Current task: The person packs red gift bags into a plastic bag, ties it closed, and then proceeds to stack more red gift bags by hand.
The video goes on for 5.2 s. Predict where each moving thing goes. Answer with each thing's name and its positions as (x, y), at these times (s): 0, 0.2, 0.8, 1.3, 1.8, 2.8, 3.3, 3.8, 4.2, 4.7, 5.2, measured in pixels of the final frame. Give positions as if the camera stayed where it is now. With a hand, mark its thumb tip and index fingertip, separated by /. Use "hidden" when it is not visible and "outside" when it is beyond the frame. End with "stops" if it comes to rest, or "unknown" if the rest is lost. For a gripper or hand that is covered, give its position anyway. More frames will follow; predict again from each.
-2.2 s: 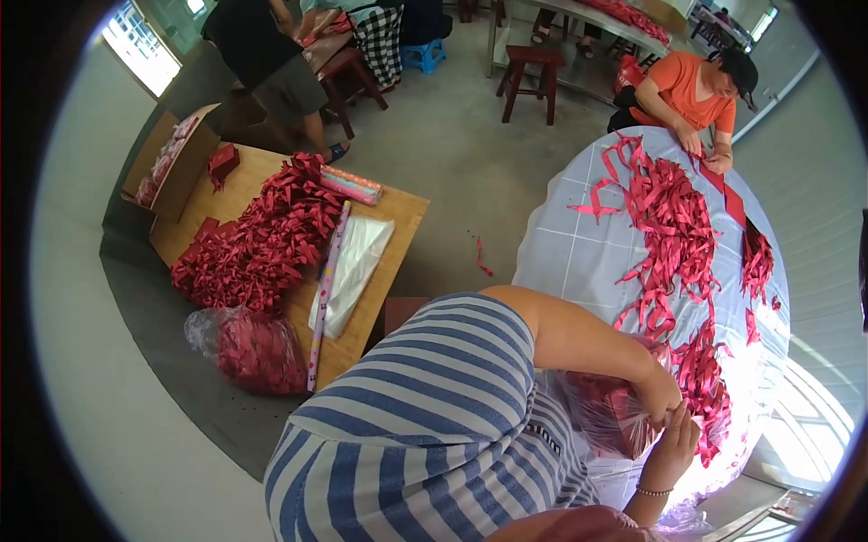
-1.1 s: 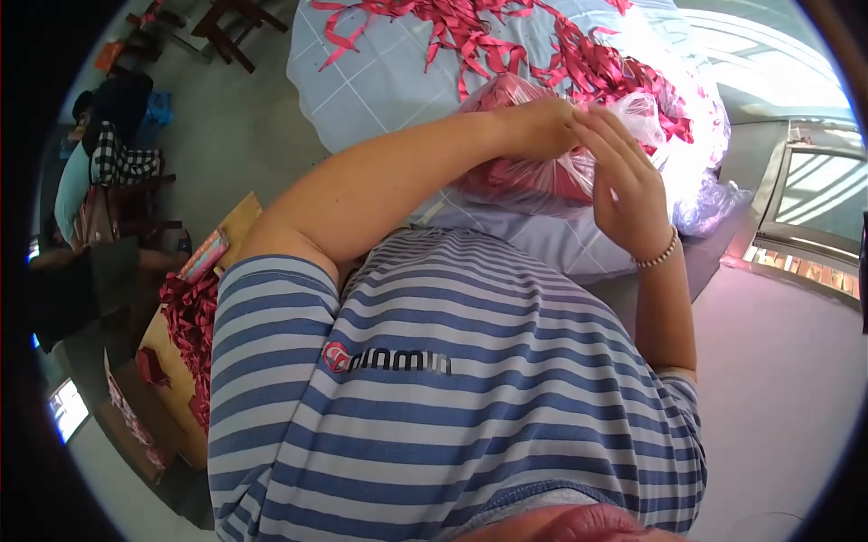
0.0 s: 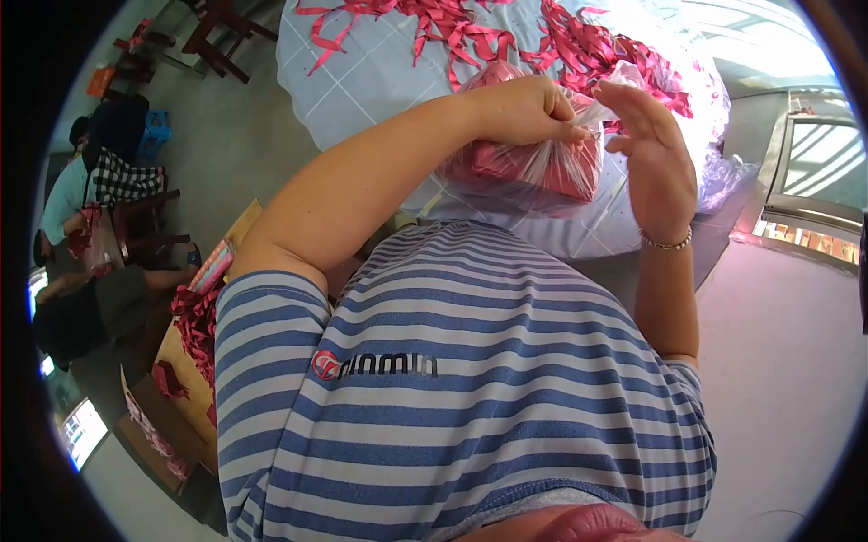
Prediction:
clear plastic bag packed with red gift bags: (529, 146) (526, 143) (523, 127) (552, 135) (550, 144) (551, 152) (574, 148) (538, 160) (540, 157) (548, 154) (544, 161)
left hand: (576, 141)/(561, 143) (577, 143)/(571, 142) (556, 151)/(566, 139) (571, 141)/(573, 138) (567, 153)/(563, 140) (567, 161)/(559, 150) (577, 147)/(579, 149) (576, 149)/(562, 158) (572, 170)/(566, 155) (569, 161)/(568, 154) (570, 167)/(572, 161)
right hand: (641, 138)/(619, 94) (596, 138)/(582, 111) (581, 146)/(574, 177) (585, 158)/(572, 122) (587, 172)/(592, 167) (586, 173)/(592, 167) (649, 134)/(605, 146) (589, 150)/(579, 116) (588, 174)/(599, 177) (615, 144)/(577, 150) (598, 168)/(595, 157)

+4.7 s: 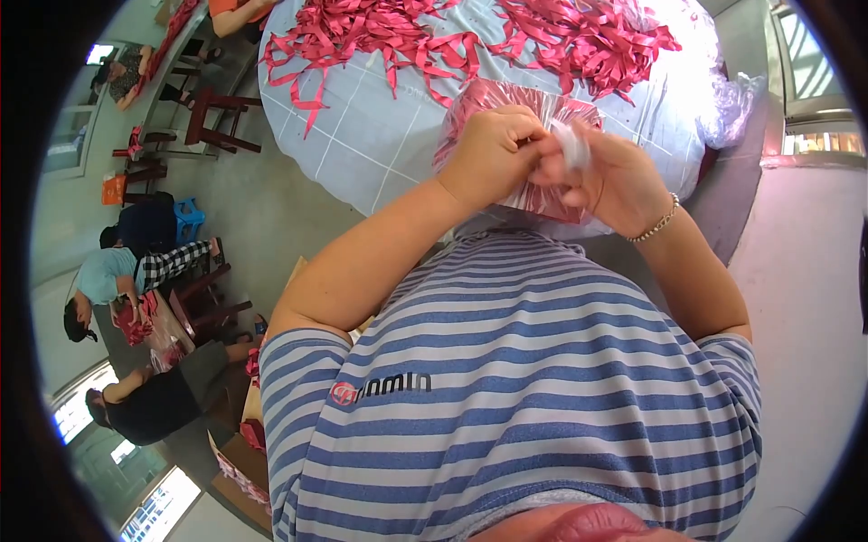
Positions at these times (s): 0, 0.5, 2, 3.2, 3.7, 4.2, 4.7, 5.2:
left hand: (548, 150)/(545, 144) (550, 156)/(551, 149) (526, 145)/(527, 139) (519, 144)/(522, 139) (517, 143)/(526, 136) (522, 143)/(532, 132) (525, 146)/(528, 135) (527, 171)/(536, 145)
right hand: (579, 119)/(543, 140) (580, 147)/(574, 136) (549, 165)/(554, 161) (533, 164)/(530, 149) (534, 155)/(545, 144) (538, 149)/(553, 147) (546, 158)/(549, 154) (538, 150)/(549, 155)

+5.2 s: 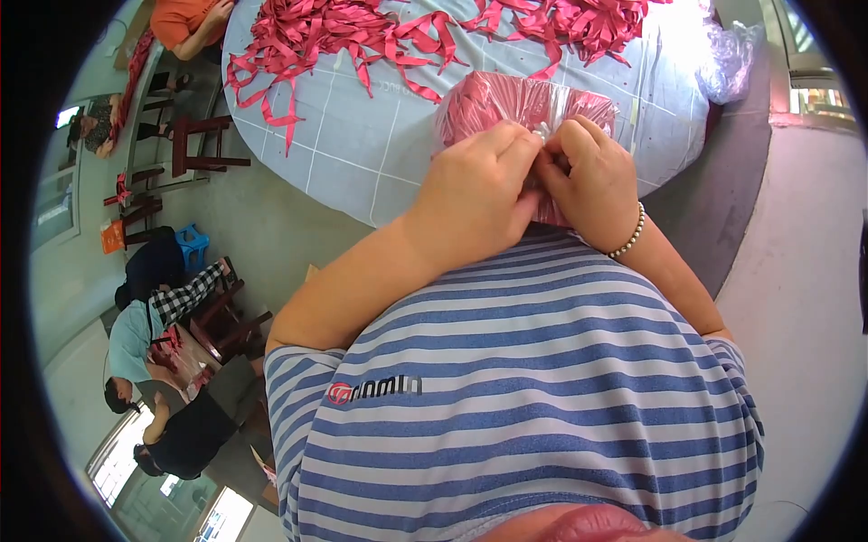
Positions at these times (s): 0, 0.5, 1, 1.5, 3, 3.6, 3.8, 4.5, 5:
clear plastic bag packed with red gift bags: (526, 144) (525, 150) (530, 150) (534, 152) (537, 153) (516, 154) (515, 156) (485, 139) (451, 146)
left hand: (533, 178)/(540, 149) (523, 165)/(528, 158) (538, 162)/(531, 154) (536, 161)/(523, 157) (498, 152)/(484, 127) (502, 131)/(485, 112) (485, 125)/(471, 113) (369, 149)/(402, 141) (379, 208)/(411, 219)
right hand: (542, 151)/(555, 155) (549, 157)/(539, 135) (556, 150)/(560, 146) (546, 174)/(555, 149) (587, 173)/(585, 149) (607, 127)/(595, 97) (637, 103)/(616, 89) (588, 95)/(550, 103) (523, 82)/(516, 90)

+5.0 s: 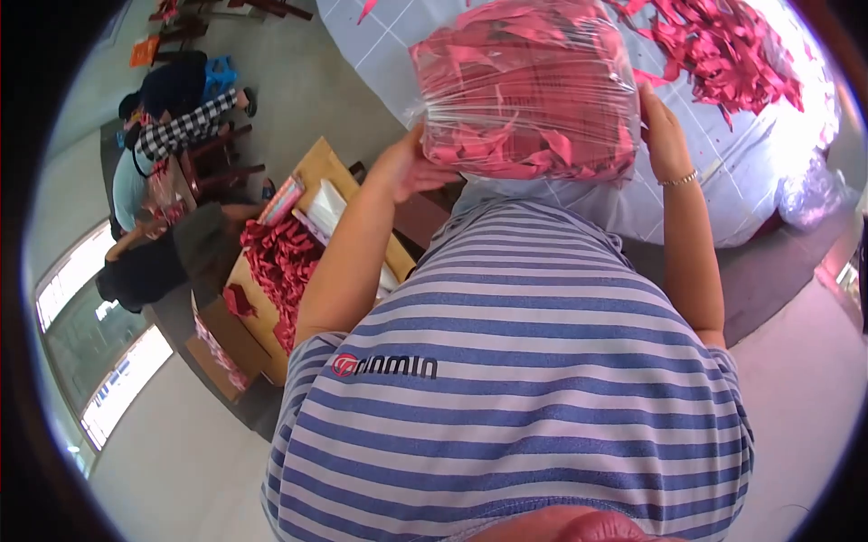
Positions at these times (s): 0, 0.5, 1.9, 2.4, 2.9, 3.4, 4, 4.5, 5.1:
clear plastic bag packed with red gift bags: (526, 95) (518, 91) (479, 102) (517, 114) (518, 118) (506, 130) (494, 122) (495, 111) (531, 105)
left hand: (419, 119)/(446, 144) (440, 81)/(435, 67) (415, 53)/(452, 2) (515, 99)/(548, 50) (622, 31)/(622, 12) (613, 88)/(624, 84) outside (402, 59)/(438, 50) (405, 128)/(414, 98)
right hand: (642, 83)/(626, 83) (499, 78)/(502, 20) (523, 220)/(526, 224) (523, 190)/(533, 187) (638, 179)/(624, 147) (638, 189)/(636, 159) (595, 188)/(636, 168) (408, 205)/(400, 128) (666, 112)/(653, 102)

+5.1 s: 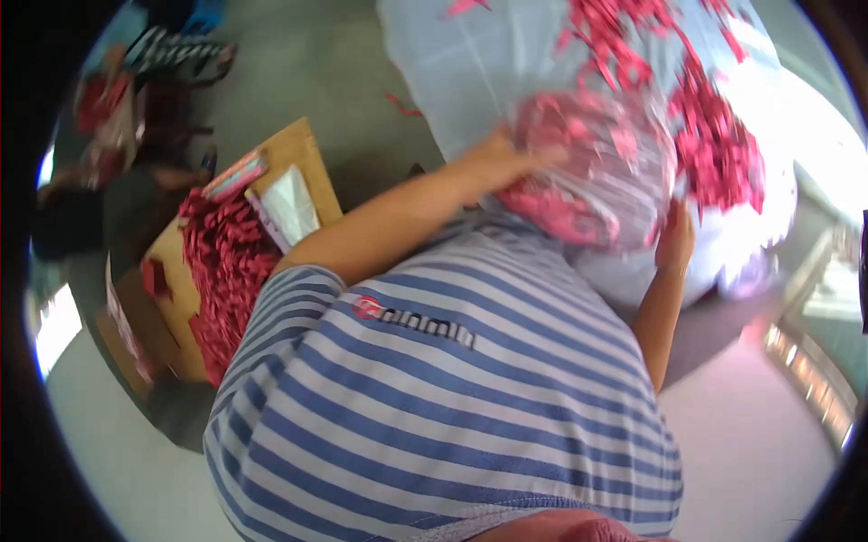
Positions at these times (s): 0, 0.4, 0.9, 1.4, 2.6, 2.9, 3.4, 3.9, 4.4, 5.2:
clear plastic bag packed with red gift bags: (590, 169) (597, 166) (567, 142) outside (192, 65) (175, 120) (153, 173) (160, 229) (172, 272) (172, 272)
left hand: (560, 157)/(535, 128) (571, 177)/(561, 139) (514, 141)/(524, 133) outside (146, 124)/(159, 103) (138, 176)/(153, 162) (130, 226)/(134, 209) (149, 270)/(150, 257) (145, 274)/(157, 274) (176, 144)/(191, 143)
right hand: (681, 206)/(670, 195) (675, 184)/(652, 175) (676, 95)/(644, 86) outside (167, 33)/(176, 45) (139, 105)/(151, 113) (126, 164)/(137, 168) (130, 234)/(140, 233) (151, 231)/(158, 224) (172, 184)/(174, 181)

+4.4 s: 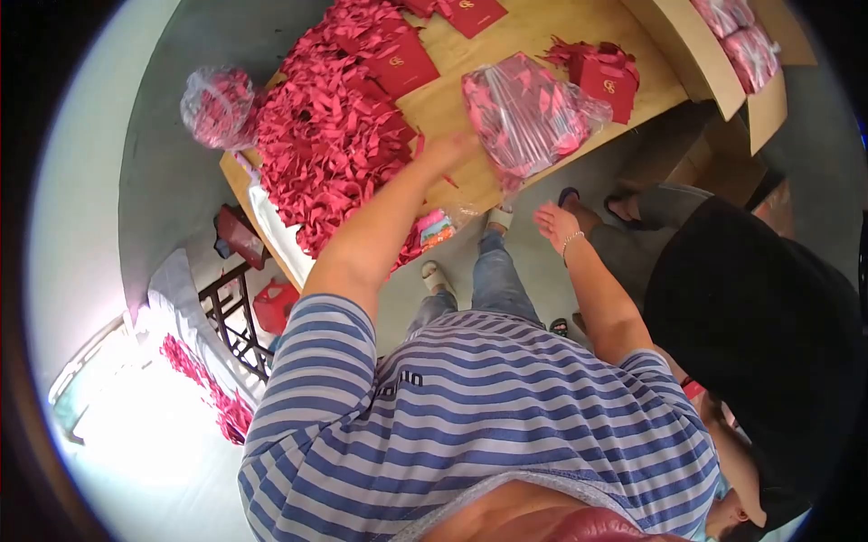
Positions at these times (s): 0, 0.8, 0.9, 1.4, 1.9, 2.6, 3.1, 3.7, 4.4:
stack of red gift bags with ribbon handles: hidden (343, 233) (343, 233) (343, 233) (343, 233) (343, 233) (346, 241) (352, 233) (301, 257)
left hand: (478, 145)/(463, 141) (396, 355)/(389, 343) (391, 370)/(386, 359) (396, 408)/(399, 407) (338, 354)/(341, 350) (323, 293)/(333, 288) (351, 277)/(364, 281) (352, 270)/(361, 271) (280, 296)/(290, 287)
right hand: (547, 200)/(536, 208) (475, 279)/(475, 281) (453, 297)/(455, 298) (425, 298)/(430, 293) (383, 290)/(381, 272) (321, 257)/(296, 241) (321, 251)/(306, 243) (326, 250)/(317, 235) (266, 276)/(264, 267)

